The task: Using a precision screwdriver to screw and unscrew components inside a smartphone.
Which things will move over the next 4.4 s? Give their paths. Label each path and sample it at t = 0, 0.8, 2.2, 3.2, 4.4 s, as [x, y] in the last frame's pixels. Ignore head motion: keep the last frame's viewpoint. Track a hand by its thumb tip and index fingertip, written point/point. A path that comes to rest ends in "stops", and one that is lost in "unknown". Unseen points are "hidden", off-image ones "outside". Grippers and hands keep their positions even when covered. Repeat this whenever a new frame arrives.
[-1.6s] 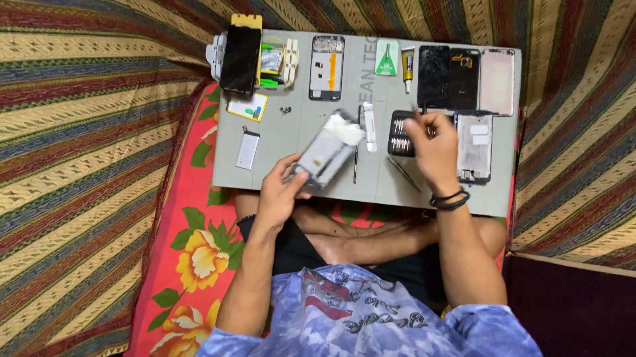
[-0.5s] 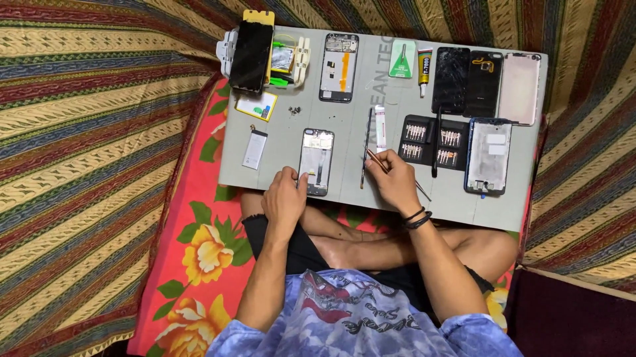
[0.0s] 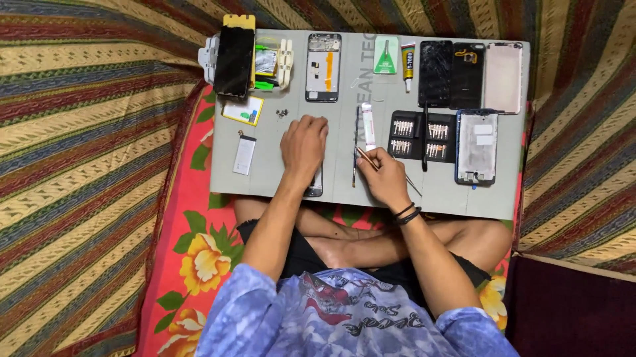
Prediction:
opened smartphone with exposed circuit board: [314, 180] [314, 180] [314, 180] [307, 164] [326, 115]
copper precision screwdriver: [369, 160] [391, 154] [392, 169] [382, 163] [407, 174]
left hand: [325, 128]/[325, 124] [350, 132]/[354, 132] [361, 147]/[363, 145] [321, 185]/[286, 147] [325, 119]/[322, 86]
right hand: [360, 162]/[365, 162] [384, 153]/[385, 146] [385, 166]/[385, 157] [372, 160]/[377, 151] [398, 176]/[403, 162]

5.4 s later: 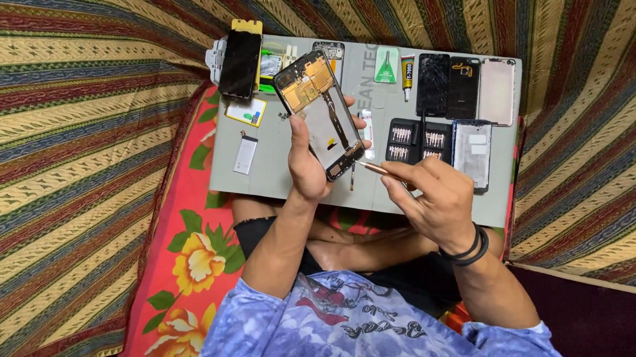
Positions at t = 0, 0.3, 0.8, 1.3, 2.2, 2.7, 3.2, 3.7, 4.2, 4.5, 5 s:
opened smartphone with exposed circuit board: [320, 115] [322, 119] [325, 122] [333, 119] [338, 122] [336, 120] [337, 122] [338, 123] [348, 124] [354, 127] [363, 128]
copper precision screwdriver: [386, 174] [379, 171] [378, 171] [374, 168] [376, 167] [376, 165] [376, 167] [375, 168] [380, 169] stops
left hand: [284, 113]/[346, 94] [295, 123]/[345, 100] [306, 131]/[339, 102] [323, 140]/[341, 102] [331, 143]/[346, 104] [324, 141]/[339, 101] [327, 141]/[342, 103] [322, 146]/[348, 103] [334, 145]/[357, 100] [343, 154]/[350, 84] [354, 160]/[358, 86]
right hand: [387, 174]/[383, 166] [384, 171]/[379, 164] [383, 170]/[377, 166] [389, 164]/[384, 166] [383, 165]/[389, 164] [381, 162]/[387, 162] [379, 167]/[387, 166] [382, 165]/[383, 165] [386, 166]/[384, 165] [384, 170]/[389, 168] [389, 170]/[391, 170]

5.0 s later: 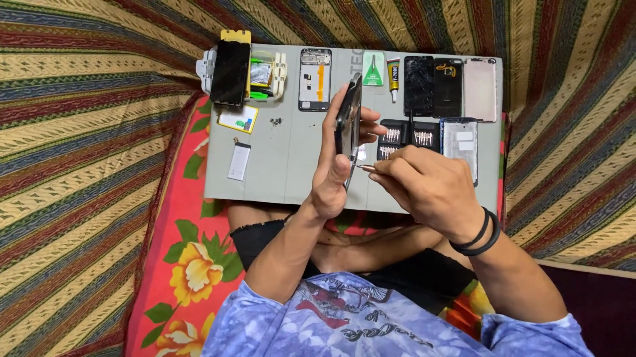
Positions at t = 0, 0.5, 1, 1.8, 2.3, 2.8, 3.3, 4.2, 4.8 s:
opened smartphone with exposed circuit board: [349, 127] [355, 129] [359, 128] [356, 128] [364, 129] [362, 126] [362, 127] [277, 151] [270, 149]
copper precision screwdriver: [374, 170] [385, 174] [382, 171] [379, 172] [397, 173] [382, 169] [390, 171] [317, 136] [312, 137]
left hand: [342, 158]/[343, 87] [350, 162]/[351, 90] [354, 159]/[358, 91] [348, 153]/[358, 95] [359, 159]/[379, 107] [352, 144]/[382, 113] [359, 158]/[366, 99] [284, 156]/[290, 140] [274, 153]/[286, 137]
right hand: [378, 168]/[380, 167] [376, 174]/[376, 164] [384, 171]/[387, 169] [382, 168]/[386, 167] [385, 172]/[384, 170] [384, 167]/[389, 167] [379, 170]/[381, 167] [321, 144]/[322, 137] [314, 143]/[316, 138]

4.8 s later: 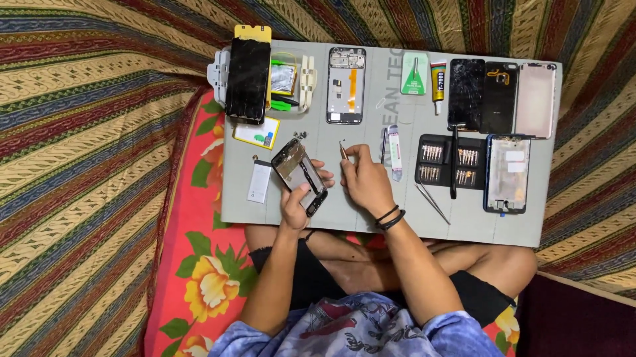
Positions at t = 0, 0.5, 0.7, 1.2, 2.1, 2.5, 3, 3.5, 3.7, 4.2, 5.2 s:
opened smartphone with exposed circuit board: [299, 177] [300, 178] [301, 178] [328, 165] [297, 165] [312, 177] [315, 181] [310, 181] [298, 182] [297, 185] [312, 173]
copper precision screwdriver: [344, 155] [353, 157] [373, 167] [437, 228] [390, 200] [403, 200] [403, 210] [361, 230] [365, 225] [371, 216] [460, 145]
left hand: [305, 183]/[317, 160] [305, 184]/[314, 163] [302, 181]/[314, 161] [309, 164]/[353, 124] [288, 159]/[311, 136] [310, 172]/[328, 156] [314, 176]/[332, 159] [311, 175]/[326, 160] [299, 177]/[314, 162] [299, 178]/[314, 164] [318, 168]/[323, 158]
right hand: [347, 164]/[348, 156] [358, 165]/[357, 156] [377, 171]/[374, 159] [440, 229]/[433, 210] [388, 202]/[385, 189] [400, 201]/[404, 194] [413, 206]/[423, 199] [359, 226]/[356, 216] [362, 224]/[360, 214] [376, 210]/[378, 203] [459, 146]/[474, 119]

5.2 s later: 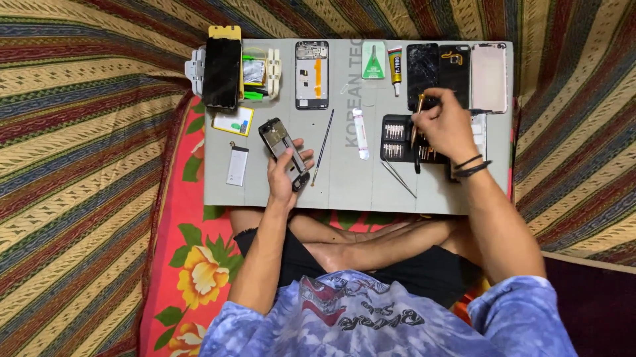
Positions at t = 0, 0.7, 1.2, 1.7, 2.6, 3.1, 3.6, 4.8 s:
opened smartphone with exposed circuit board: [284, 154] [283, 154] [281, 156] [283, 156] [287, 153] [323, 148] [344, 170] [342, 174]
metal tweezers: [399, 178] [393, 167] [358, 192] [337, 195] [351, 185] [378, 162] [375, 167] [379, 175]
left hand: [289, 147]/[294, 140] [284, 150]/[295, 142] [282, 152]/[296, 143] [282, 153]/[298, 143] [288, 150]/[301, 140] [331, 148]/[327, 135] [352, 164]/[353, 150] [353, 170]/[353, 165]
right hand: [417, 121]/[428, 95] [396, 175]/[403, 169] [361, 195]/[359, 187] [344, 196]/[348, 194] [354, 187]/[354, 182] [376, 168]/[374, 162] [378, 168]/[373, 165] [383, 178]/[379, 169]

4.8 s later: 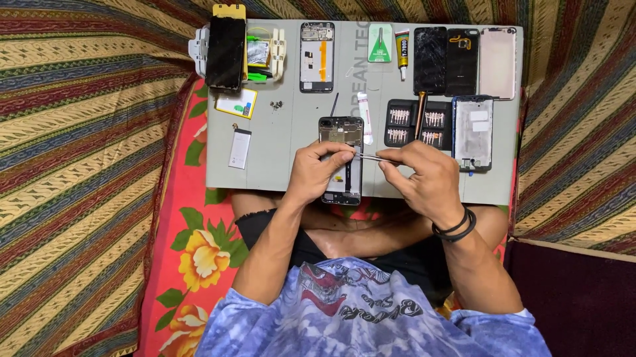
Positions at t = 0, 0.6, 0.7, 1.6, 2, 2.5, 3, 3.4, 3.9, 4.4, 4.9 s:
opened smartphone with exposed circuit board: [341, 161] [342, 161] [342, 161] [341, 162] [341, 162] [341, 161] [341, 161] [341, 160] [340, 139] [334, 131] [317, 117]
metal tweezers: [378, 159] [379, 159] [379, 159] [378, 161] [378, 161] [378, 160] [379, 160] [377, 159] [376, 150] [376, 133] [394, 158]
left hand: [353, 156]/[353, 152] [354, 158]/[354, 154] [354, 158]/[354, 153] [354, 160]/[354, 157] [354, 159]/[354, 156] [353, 159]/[354, 154] [353, 159]/[355, 155] [353, 158]/[355, 151] [337, 142]/[284, 98] [344, 150]/[340, 133] [347, 150]/[329, 127]
right hand: [382, 164]/[378, 155] [387, 163]/[381, 157] [386, 164]/[381, 156] [386, 164]/[381, 158] [385, 164]/[380, 157] [384, 165]/[378, 158] [384, 166]/[378, 158] [383, 163]/[378, 157] [377, 153]/[373, 147] [376, 137]/[375, 129] [403, 160]/[399, 155]

